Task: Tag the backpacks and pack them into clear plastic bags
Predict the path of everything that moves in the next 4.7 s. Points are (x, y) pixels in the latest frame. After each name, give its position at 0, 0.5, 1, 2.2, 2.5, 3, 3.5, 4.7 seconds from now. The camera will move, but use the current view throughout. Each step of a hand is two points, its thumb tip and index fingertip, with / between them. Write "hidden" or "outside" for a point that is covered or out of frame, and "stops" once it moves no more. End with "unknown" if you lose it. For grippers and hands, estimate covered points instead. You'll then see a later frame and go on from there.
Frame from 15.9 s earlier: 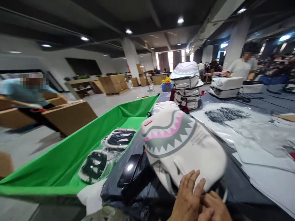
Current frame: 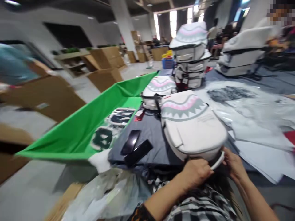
white wrapping paper sheet: hidden hidden (273, 167) (249, 184) (213, 186) (195, 180) (202, 173) (209, 166)
left hand: (214, 173)/(207, 173) (176, 148)/(173, 140) (205, 171)/(199, 174) (240, 178)/(241, 181) (207, 191)/(211, 181) (180, 164)/(177, 160) (204, 173)/(203, 170) (198, 171)/(204, 169)

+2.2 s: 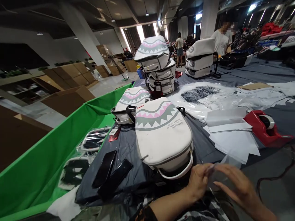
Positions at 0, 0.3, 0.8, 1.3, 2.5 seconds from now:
white wrapping paper sheet: (219, 170) (191, 184) (174, 185) (180, 175) (186, 166)
left hand: (212, 167)/(214, 169) (183, 193)/(187, 181) (157, 175)/(154, 171) (181, 175)/(181, 172) (177, 174)/(182, 170)
right hand: (215, 180)/(211, 169) (208, 174)/(207, 175) (193, 166)/(181, 168) (193, 168)/(184, 165) (194, 149)/(197, 148)

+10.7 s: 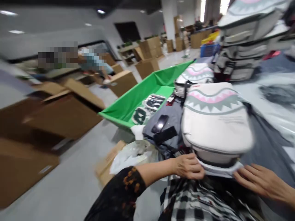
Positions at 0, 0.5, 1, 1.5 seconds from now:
white wrapping paper sheet: (219, 170) (236, 174) (234, 170) (229, 167)
left hand: (201, 176)/(202, 174) (226, 179)/(216, 175) (222, 178)/(218, 174) (226, 175)/(225, 172)

